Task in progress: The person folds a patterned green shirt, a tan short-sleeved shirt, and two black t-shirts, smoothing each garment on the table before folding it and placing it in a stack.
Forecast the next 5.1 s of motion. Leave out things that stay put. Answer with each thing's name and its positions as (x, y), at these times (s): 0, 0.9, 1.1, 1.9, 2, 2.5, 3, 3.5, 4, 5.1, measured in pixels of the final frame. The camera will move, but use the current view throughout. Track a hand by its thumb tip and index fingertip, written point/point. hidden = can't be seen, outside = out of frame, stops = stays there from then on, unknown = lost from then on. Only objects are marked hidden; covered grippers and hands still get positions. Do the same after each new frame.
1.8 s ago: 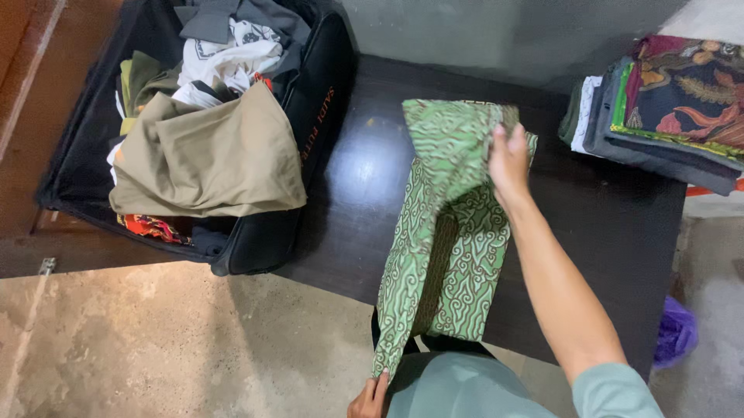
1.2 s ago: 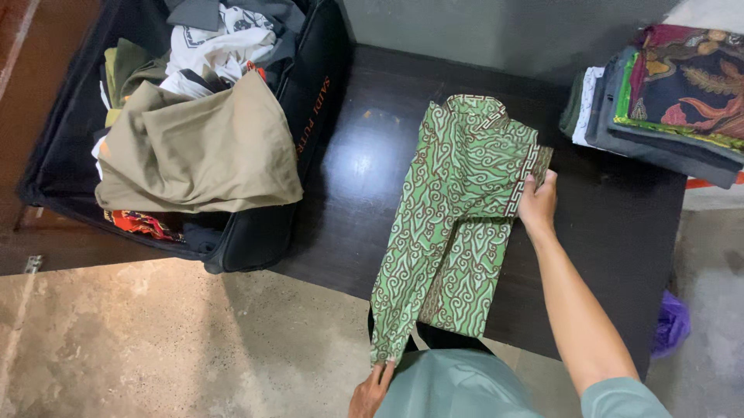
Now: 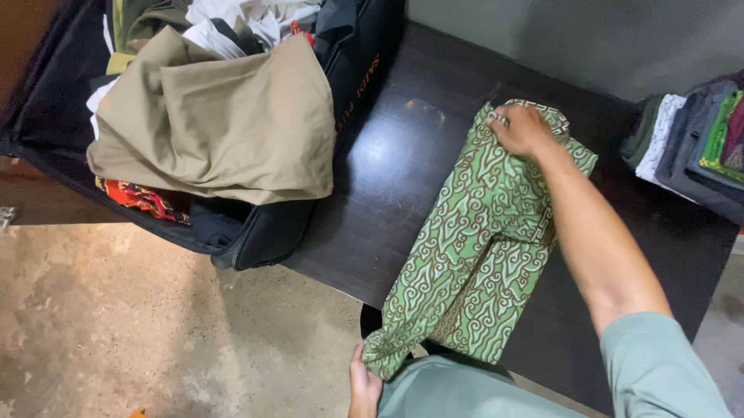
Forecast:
green patterned shirt: (482, 238) (473, 242) (484, 244) (485, 232) (484, 226) (485, 230) (485, 230) (485, 230) (485, 230) (473, 221)
left hand: (362, 340)/(378, 333) (361, 371)/(362, 362) (361, 373)/(358, 367) (364, 326)/(377, 322) (362, 330)/(368, 325) (338, 350)/(326, 348) (454, 268)/(450, 238) (480, 222)/(467, 192) (472, 263)/(459, 226) (460, 262)/(451, 223)
right hand: (487, 121)/(493, 113) (522, 138)/(539, 126) (534, 141)/(549, 127) (476, 152)/(487, 126) (468, 148)/(483, 119) (470, 146)/(489, 116) (459, 148)/(477, 116) (461, 129)/(478, 98) (460, 123)/(476, 93) (517, 191)/(521, 183)

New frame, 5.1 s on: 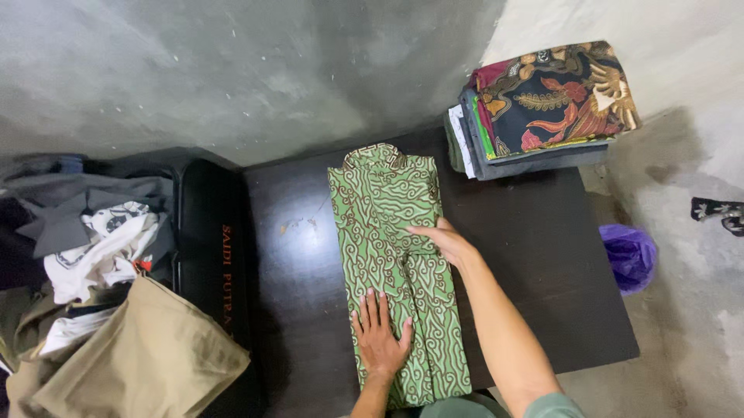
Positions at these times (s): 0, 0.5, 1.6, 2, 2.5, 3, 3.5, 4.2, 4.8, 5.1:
green patterned shirt: (399, 273) (400, 274) (404, 269) (403, 264) (403, 264) (399, 270) (405, 319) stops
left hand: (407, 319)/(378, 292) (395, 287)/(378, 268) (399, 201)/(408, 176) (431, 198)/(436, 177) (353, 192)/(337, 178) (340, 188)/(343, 185) (348, 297)/(358, 276) (385, 291)/(382, 265) (383, 256)/(355, 232) (356, 251)/(342, 231)
right hand: (410, 232)/(413, 218) (443, 223)/(462, 211) (410, 236)/(421, 208) (418, 272)/(427, 240) (433, 222)/(442, 207) (421, 185)/(420, 177) (459, 260)/(450, 256) (432, 270)/(422, 254) (401, 263)/(417, 223) (415, 251)/(415, 222)

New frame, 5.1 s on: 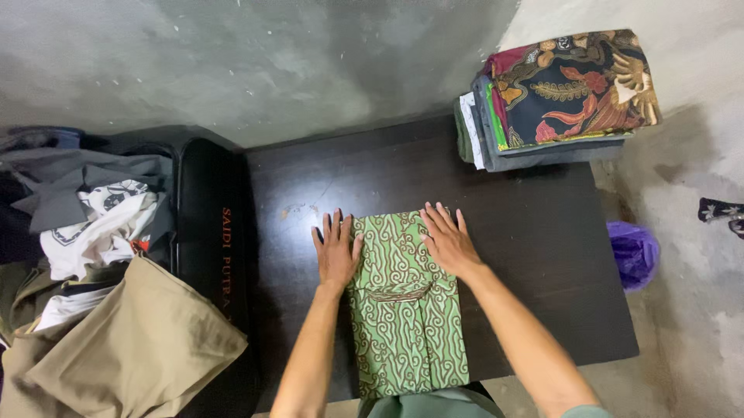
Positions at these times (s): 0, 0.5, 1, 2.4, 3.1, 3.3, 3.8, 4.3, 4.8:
green patterned shirt: (407, 304) (402, 300) (406, 318) (407, 302) (409, 298) (408, 294) (422, 321) stops
left hand: (359, 236)/(346, 215) (343, 223)/(343, 211) (344, 275)/(349, 262) (392, 254)/(366, 223) (368, 244)/(364, 217) (360, 244)/(356, 223) (379, 365)/(383, 344) (416, 325)/(411, 301) (405, 322)/(391, 293)
right hand: (420, 239)/(422, 209) (423, 218)/(424, 206) (450, 251)/(432, 233) (400, 253)/(431, 213) (432, 231)/(430, 215) (436, 231)/(436, 214) (479, 351)/(455, 327) (438, 323)/(435, 296) (437, 302)/(475, 273)

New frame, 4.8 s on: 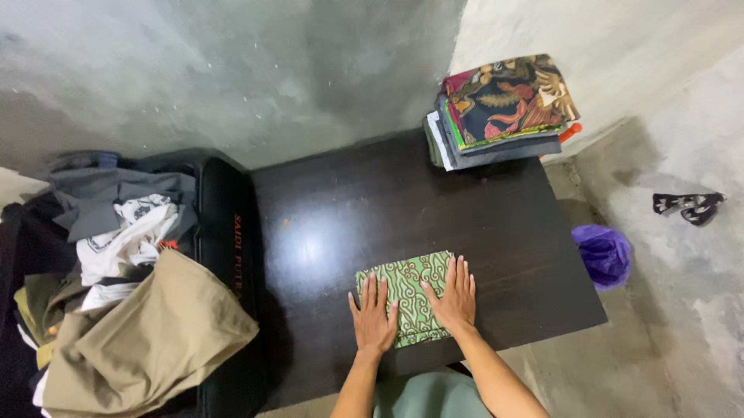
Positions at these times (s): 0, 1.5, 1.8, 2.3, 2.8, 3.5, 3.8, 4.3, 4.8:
green patterned shirt: (410, 298) (518, 84) (499, 85) stops
left hand: (395, 301)/(382, 277) (458, 89)/(462, 92) (460, 96)/(434, 85) (434, 172)/(412, 162) (419, 289)/(421, 288) (314, 358)/(315, 351) (152, 407)/(148, 395) (57, 372)/(55, 373) (56, 405)/(58, 405)
right hand: (422, 283)/(452, 255) (586, 66)/(572, 74) (546, 75)/(565, 60) (584, 140)/(592, 131) (491, 298)/(491, 285) (414, 332)/(416, 314) (381, 335)/(379, 318) (376, 337)/(374, 322) (387, 328)/(384, 313)

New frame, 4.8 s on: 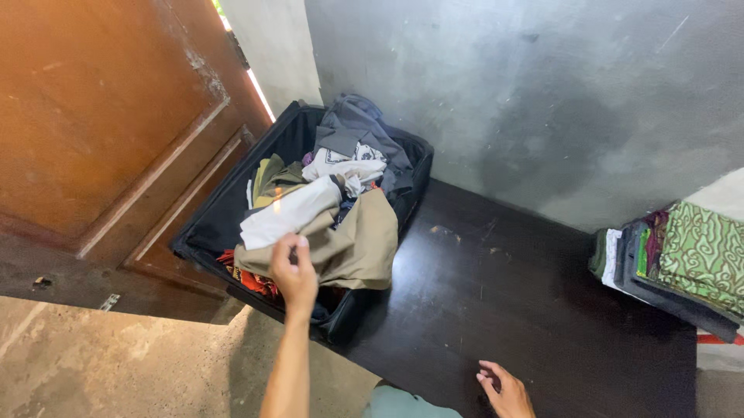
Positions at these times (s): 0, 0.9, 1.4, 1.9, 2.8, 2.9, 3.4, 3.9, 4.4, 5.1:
tan short-sleeved shirt: (343, 246) (527, 349) (571, 386) (532, 374) (544, 387) (542, 390) (531, 364) (561, 337) (605, 323) (664, 319)
left hand: (302, 240)/(300, 241) outside (482, 310)/(488, 303) (505, 272)/(510, 265) (620, 373)/(685, 372) (629, 383)/(702, 388) (562, 312)/(609, 296) (458, 261)/(466, 254) (474, 204)/(466, 209) (516, 177)/(492, 180)
right hand: (480, 374)/(481, 361) (602, 417)/(590, 394) (635, 381)/(607, 361) (618, 414)/(616, 406) outside/(575, 341) outside/(553, 353) outside/(608, 387) outside outside outside

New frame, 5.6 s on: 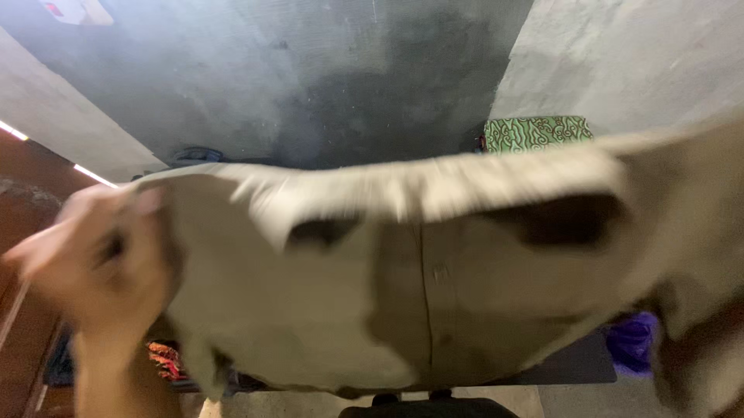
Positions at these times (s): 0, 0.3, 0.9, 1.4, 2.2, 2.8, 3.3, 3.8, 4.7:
tan short-sleeved shirt: (413, 279) (416, 282) (417, 287) (417, 287) (420, 304) (427, 292) (433, 288) (433, 288) (434, 299)
left hand: (170, 174)/(174, 185) (303, 181)/(293, 188) (355, 239)/(347, 216) (359, 336)/(339, 314) (396, 253)/(385, 233) (413, 233)/(401, 211) (445, 238)/(433, 205) (358, 244)/(351, 234) (311, 252)/(307, 245)
right hand: (644, 126)/(655, 128) (525, 160)/(549, 156) (458, 231)/(458, 217) (475, 352)/(491, 323) (516, 261)/(532, 268) (542, 255)/(561, 255) (532, 261)/(547, 250) (527, 268)/(543, 253) (532, 273)/(542, 252)

